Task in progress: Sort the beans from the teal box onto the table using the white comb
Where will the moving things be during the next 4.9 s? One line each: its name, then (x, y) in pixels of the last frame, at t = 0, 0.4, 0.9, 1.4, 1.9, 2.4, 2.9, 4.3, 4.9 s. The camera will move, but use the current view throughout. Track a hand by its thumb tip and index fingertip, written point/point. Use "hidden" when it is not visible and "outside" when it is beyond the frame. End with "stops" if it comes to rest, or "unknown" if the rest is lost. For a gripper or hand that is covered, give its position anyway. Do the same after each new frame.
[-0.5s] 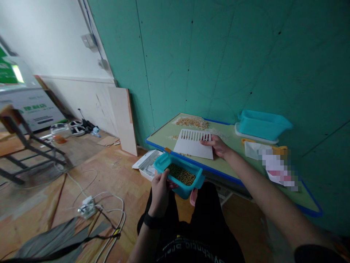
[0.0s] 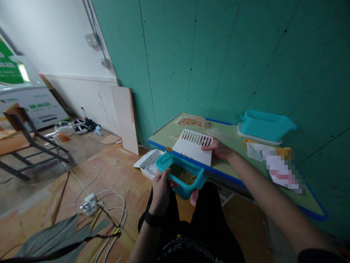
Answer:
teal box of beans: (180, 175) (180, 175) (178, 176) (176, 179) (176, 176) (177, 175) (176, 176) (172, 171) (171, 171)
white slotted comb: (194, 146) (193, 147) (192, 140) (169, 152) (191, 151) (209, 139) (203, 140) (196, 142) (191, 142)
left hand: (171, 167)/(170, 177) (170, 167)/(169, 177) (167, 169)/(166, 180) (165, 169)/(164, 181) (165, 170)/(164, 181) (165, 168)/(164, 181) (164, 168)/(163, 181) (162, 165)/(162, 178) (162, 165)/(162, 177)
right hand: (201, 150)/(197, 144) (201, 151)/(193, 144) (196, 143)/(196, 144) (183, 163)/(169, 151) (205, 163)/(193, 153) (213, 142)/(211, 139) (207, 142)/(207, 142) (200, 144)/(199, 142) (196, 145)/(194, 143)

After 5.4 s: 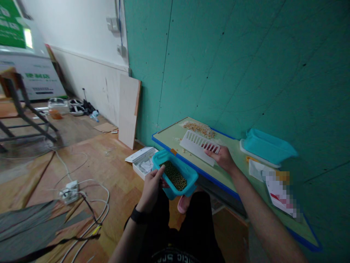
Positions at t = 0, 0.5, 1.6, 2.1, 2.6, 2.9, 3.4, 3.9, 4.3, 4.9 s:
white slotted comb: (200, 147) (199, 148) (194, 151) (196, 146) (178, 153) (185, 154) (198, 153) (209, 143) (221, 141) (209, 152)
right hand: (204, 150)/(202, 147) (203, 151)/(201, 148) (200, 155)/(197, 151) (201, 152)/(199, 149) (189, 165)/(180, 155) (197, 167)/(188, 157) (207, 164)/(199, 155) (217, 153)/(213, 147) (225, 149)/(223, 146) (210, 154)/(209, 161)

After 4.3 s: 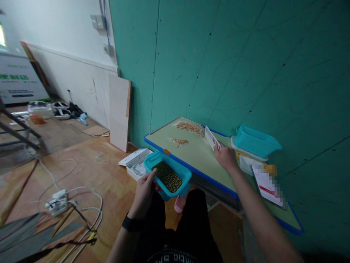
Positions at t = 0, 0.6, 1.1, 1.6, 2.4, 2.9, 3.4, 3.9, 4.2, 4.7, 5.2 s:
white slotted comb: (212, 140) (200, 150) (201, 140) (212, 138) (187, 134) (187, 134) (186, 135) (185, 136) stops
right hand: (216, 146)/(215, 144) (202, 152)/(201, 159) (202, 143)/(202, 144) (215, 139)/(214, 141) (192, 134)/(194, 134) (192, 134)/(193, 135) (191, 135)/(193, 136) stops

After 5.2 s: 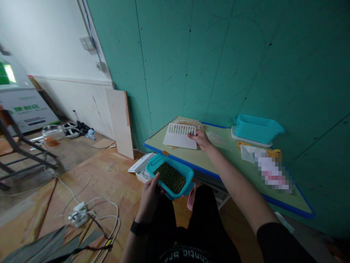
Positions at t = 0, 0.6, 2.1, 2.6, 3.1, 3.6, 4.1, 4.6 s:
white slotted comb: (180, 136) (180, 137) (179, 138) (179, 139) (179, 141) (180, 143) (182, 146) (182, 148)
right hand: (186, 135)/(188, 135) (186, 135)/(188, 135) (185, 137)/(187, 136) (184, 137)/(186, 137) (185, 140)/(187, 139) (186, 143)/(189, 142) (188, 145)/(190, 145) (187, 150)/(189, 151)

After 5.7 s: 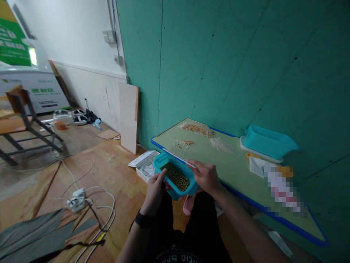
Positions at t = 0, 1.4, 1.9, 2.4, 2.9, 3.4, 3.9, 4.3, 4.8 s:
white slotted comb: (179, 158) (185, 140) (184, 141) (182, 142) (181, 143) (182, 144) (183, 146) (183, 148) (160, 148)
left hand: (168, 169)/(166, 181) (164, 167)/(161, 176) (163, 166)/(161, 176) (163, 165)/(161, 175) (163, 165)/(161, 175) (163, 165)/(161, 174) (163, 165)/(161, 174) (163, 165)/(161, 175) (163, 168)/(160, 178)
right hand: (192, 167)/(184, 162) (190, 143)/(191, 145) (189, 143)/(191, 145) (186, 143)/(189, 144) (186, 145)/(188, 145) (187, 147)/(189, 148) (188, 148)/(189, 151) (187, 150)/(188, 153) (171, 159)/(165, 152)

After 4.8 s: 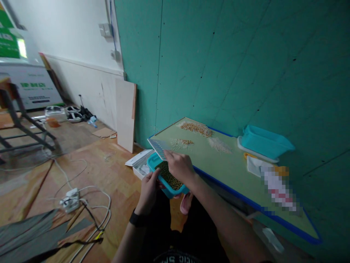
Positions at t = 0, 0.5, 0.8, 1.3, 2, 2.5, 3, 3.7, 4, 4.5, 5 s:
teal box of beans: (169, 178) (168, 173) (168, 170) stops
white slotted comb: (159, 148) (190, 136) (188, 135) (187, 134) (183, 137) (182, 138) (179, 140) (176, 142) stops
left hand: (161, 168)/(159, 179) (159, 166)/(158, 173) (159, 162)/(158, 169) stops
right hand: (170, 159)/(163, 152) (193, 139)/(194, 142) (191, 137)/(193, 141) (191, 137)/(192, 138) (186, 138)/(188, 139) (186, 140)/(187, 140) (184, 141)/(185, 142) (181, 143)/(182, 143) stops

